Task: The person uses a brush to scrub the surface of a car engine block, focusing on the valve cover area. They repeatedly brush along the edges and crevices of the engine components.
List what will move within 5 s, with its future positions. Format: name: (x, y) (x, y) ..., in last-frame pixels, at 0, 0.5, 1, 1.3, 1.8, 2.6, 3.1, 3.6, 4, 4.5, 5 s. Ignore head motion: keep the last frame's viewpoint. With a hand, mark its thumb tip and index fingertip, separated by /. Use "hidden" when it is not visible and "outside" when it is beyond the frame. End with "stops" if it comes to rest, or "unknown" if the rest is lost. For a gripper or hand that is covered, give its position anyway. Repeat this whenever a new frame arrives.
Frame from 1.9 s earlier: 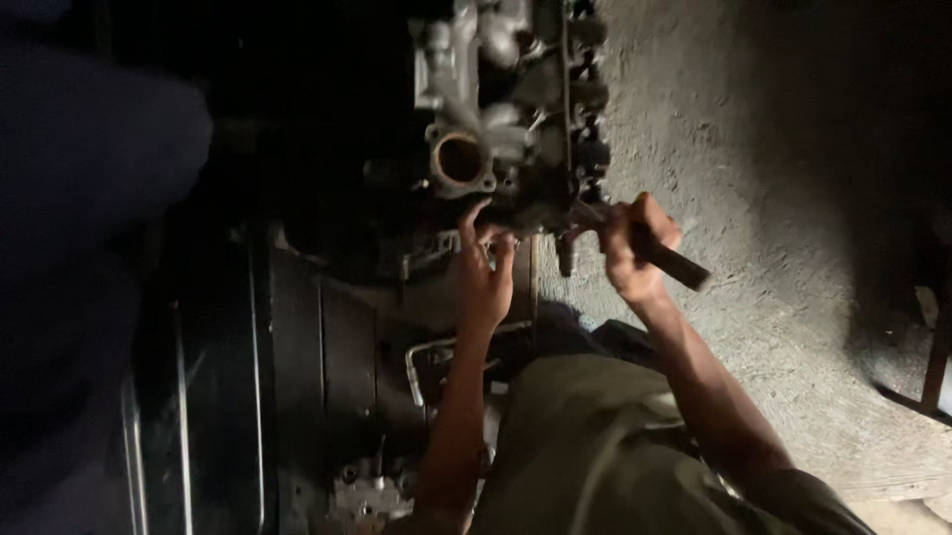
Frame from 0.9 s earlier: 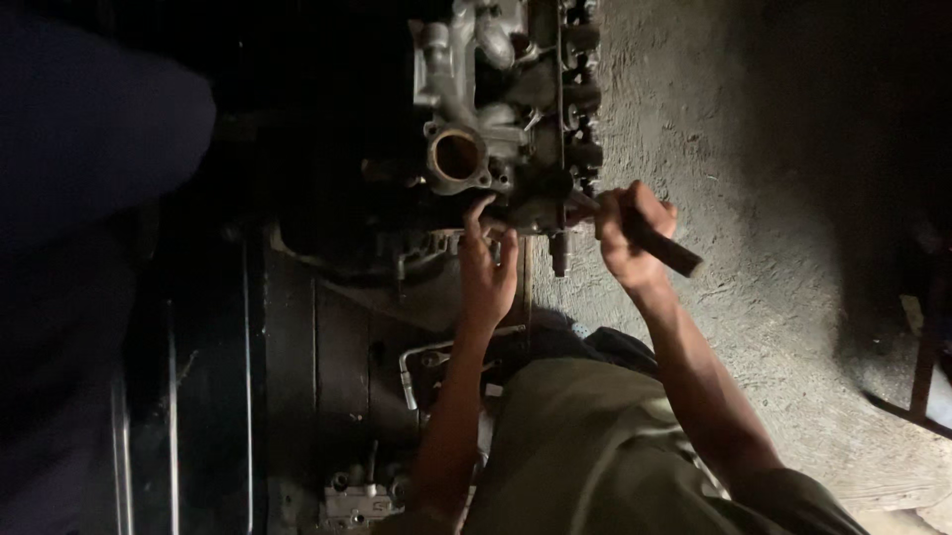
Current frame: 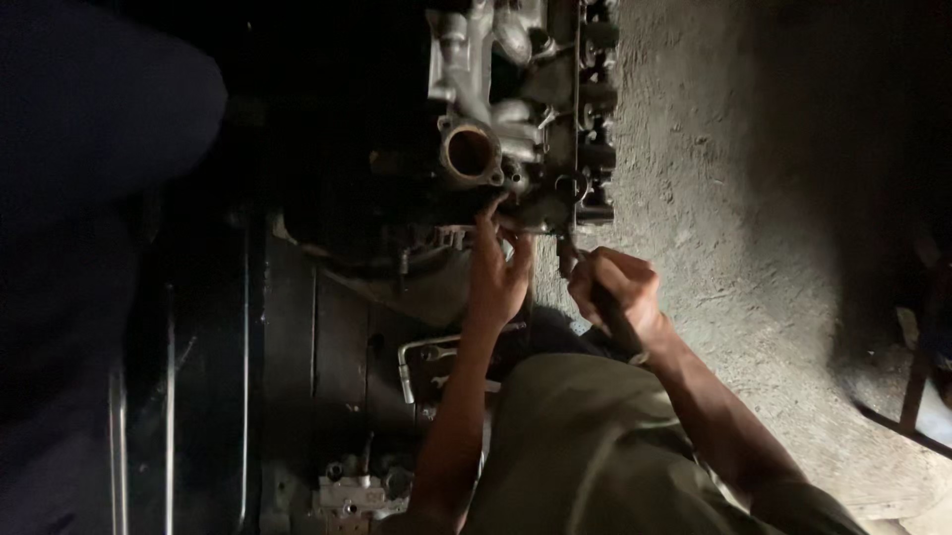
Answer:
paintbrush with dark handle: (604, 300) (622, 249) (615, 269) (608, 269) (596, 276) (586, 251) (632, 257) (572, 251) (604, 236) (590, 214) (575, 213)
left hand: (530, 233)/(507, 197) (522, 234)/(501, 199) (488, 223)/(469, 195) (457, 223)/(436, 196) (464, 237)/(443, 211) (458, 232)/(435, 212) (454, 241)/(432, 216) (457, 241)/(434, 217) (465, 235)/(450, 216) (481, 239)/(469, 218) (488, 227)/(469, 207)
right hand: (583, 270)/(582, 281) (630, 242)/(622, 265) (627, 237)/(622, 239) (607, 244)/(587, 245) (584, 236)/(584, 232) (591, 227)/(581, 233) (624, 228)/(624, 203) (562, 221)/(559, 228) (589, 251)/(572, 223) (584, 228)/(574, 208) (568, 219)/(548, 204)

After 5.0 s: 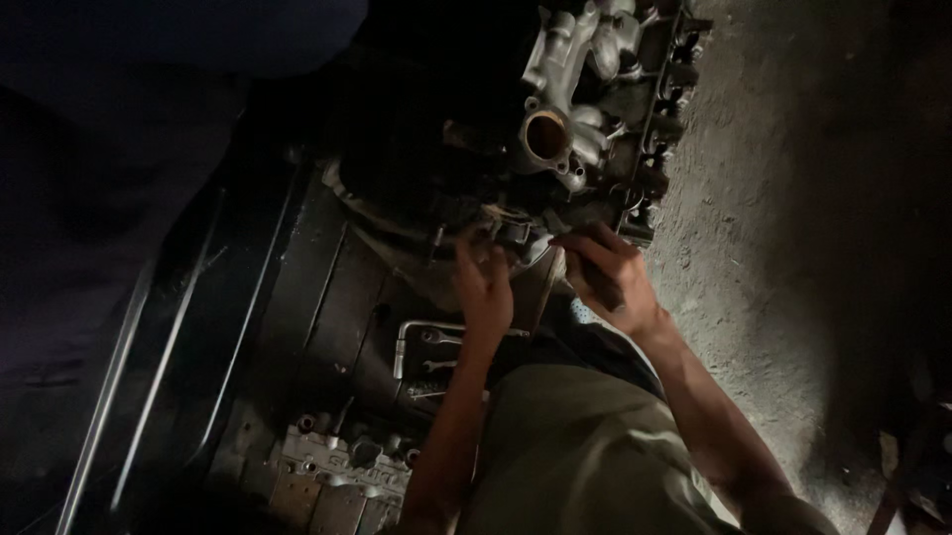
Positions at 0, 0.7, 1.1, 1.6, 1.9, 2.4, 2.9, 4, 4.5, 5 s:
paintbrush with dark handle: (583, 259) (566, 253) (575, 261) (567, 256) (609, 261) (622, 260) (590, 258) (576, 306) (614, 281) (605, 295)
right hand: (575, 263)/(561, 244) (547, 267)/(541, 241) (564, 258)/(552, 249) (555, 256)/(542, 241) (603, 254)/(591, 249) (627, 236)/(598, 246) (582, 250)/(567, 244) (568, 292)/(562, 292) (605, 268)/(590, 273) (597, 267)/(581, 272)

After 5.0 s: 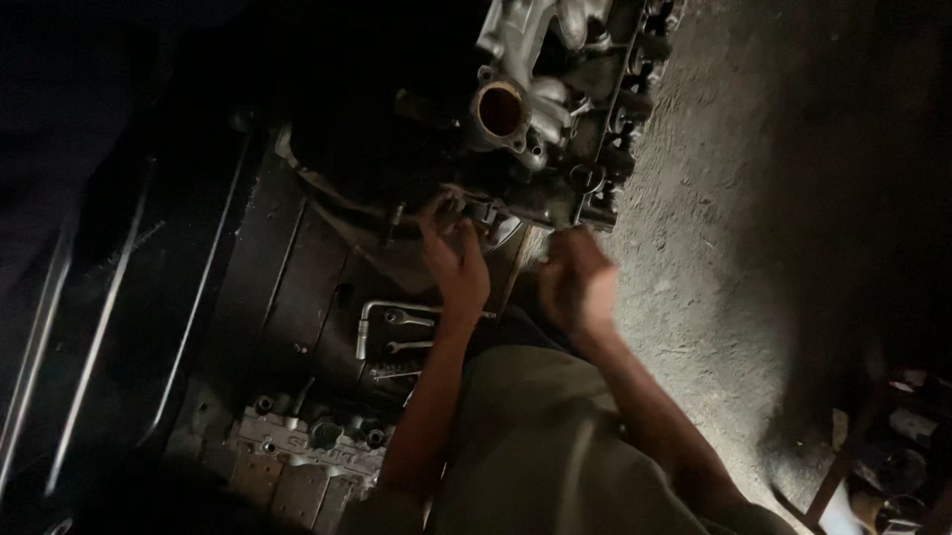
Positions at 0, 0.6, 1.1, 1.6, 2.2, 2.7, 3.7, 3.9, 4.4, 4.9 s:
paintbrush with dark handle: (573, 275) (529, 249) (552, 226) (539, 236) (513, 223) (516, 228) (446, 320) (427, 307) (442, 309) (431, 312)
left hand: (464, 220)/(451, 196) (458, 218)/(438, 192) (450, 223)/(435, 199) (448, 219)/(429, 195) (440, 231)/(422, 210) (412, 252)/(401, 235) (418, 360)/(384, 363) (426, 373)/(403, 371) (443, 383)/(427, 376) (448, 386)/(430, 377)
right hand: (566, 247)/(550, 252) (516, 229)/(509, 232) (544, 221)/(530, 224) (542, 225)/(529, 230) (511, 203)/(494, 208) (532, 310)/(520, 215) (486, 291)/(465, 280) (462, 285)/(451, 280) (470, 295)/(452, 285) (458, 317)/(442, 306)

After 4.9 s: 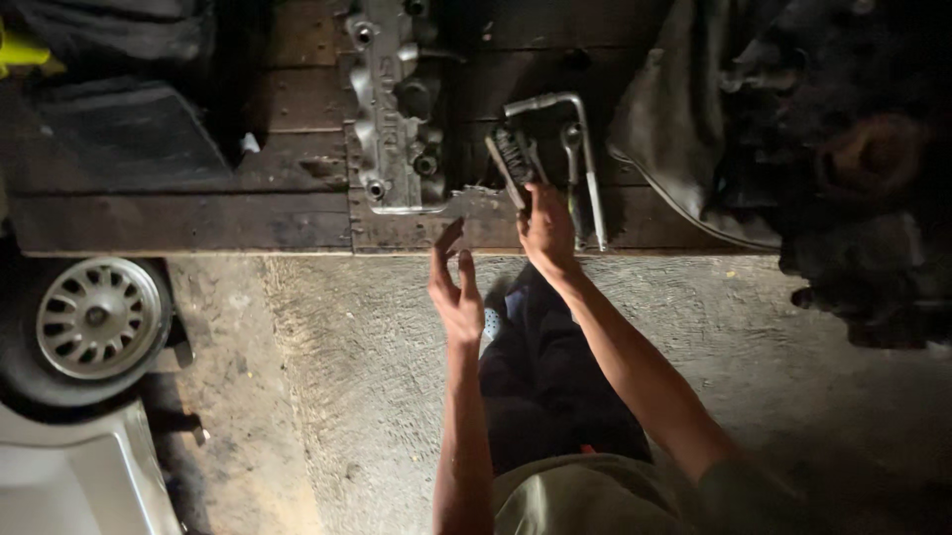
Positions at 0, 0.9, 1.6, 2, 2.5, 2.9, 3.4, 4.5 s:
wooden wire brush: (515, 181) (722, 270) outside outside outside outside outside outside
left hand: (460, 251)/(457, 221) (536, 195)/(520, 157) (672, 129)/(688, 66) (715, 94)/(726, 40) (727, 79)/(758, 20) (735, 72)/(776, 18) (766, 58)/outside (712, 56)/(745, 5)
right hand: (522, 213)/(530, 188) (620, 236)/(606, 246) (802, 161)/(750, 159) (725, 176)/(703, 156) (710, 203)/(675, 196) (749, 209)/(712, 199) (675, 202)/(660, 178) (659, 213)/(630, 205)

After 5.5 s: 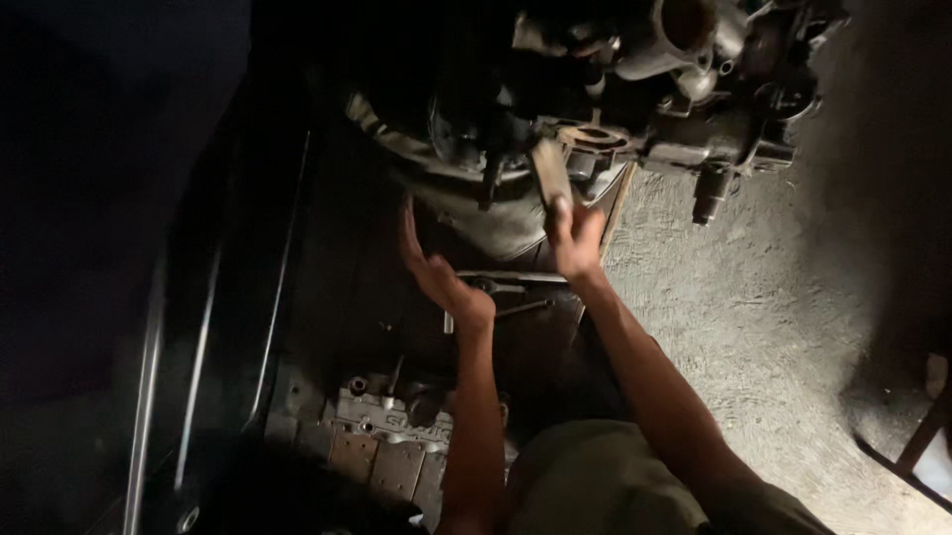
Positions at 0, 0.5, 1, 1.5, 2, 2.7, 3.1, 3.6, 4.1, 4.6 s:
wooden wire brush: (555, 189) (546, 183) (536, 148) (526, 149) (537, 143) (529, 132) (531, 122) (531, 174) (518, 110) (566, 254)
right hand: (562, 204)/(552, 221) (553, 195)/(547, 208) (542, 170)/(525, 208) (508, 197)/(520, 182) (551, 155)/(519, 205) (499, 212)/(508, 185) (565, 144)/(569, 145) (550, 187)/(523, 162) (547, 143)/(499, 162) (572, 276)/(576, 254)

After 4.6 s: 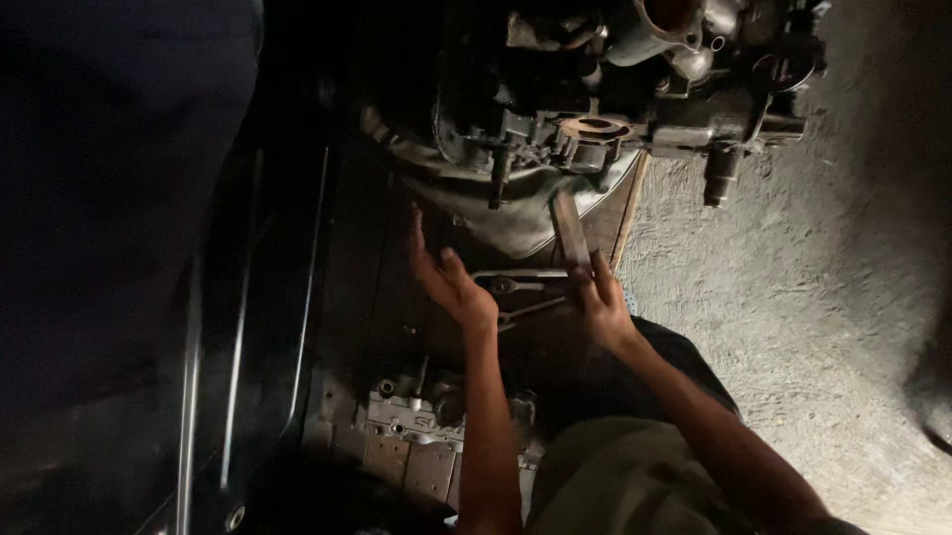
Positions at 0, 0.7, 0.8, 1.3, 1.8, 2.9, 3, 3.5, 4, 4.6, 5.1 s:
wooden wire brush: (574, 250) (554, 187) (544, 167) (539, 110) (532, 103) (781, 58) (795, 23) outside outside (782, 6) outside
left hand: (443, 250)/(418, 212) (436, 248)/(410, 208) (433, 246)/(408, 208) (450, 242)/(424, 202) (452, 239)/(426, 199) (580, 219)/(547, 172) (598, 205)/(562, 160) (680, 142)/(621, 90) (656, 146)/(611, 84) (652, 130)/(625, 60) (658, 122)/(630, 47)
right hand: (580, 272)/(585, 250) (558, 217)/(543, 228) (556, 214)/(543, 212) (551, 163)/(528, 181) (534, 159)/(518, 184) (785, 118)/(795, 67) (798, 69)/outside (835, 15)/outside (818, 7)/outside (816, 36)/(787, 5) outside

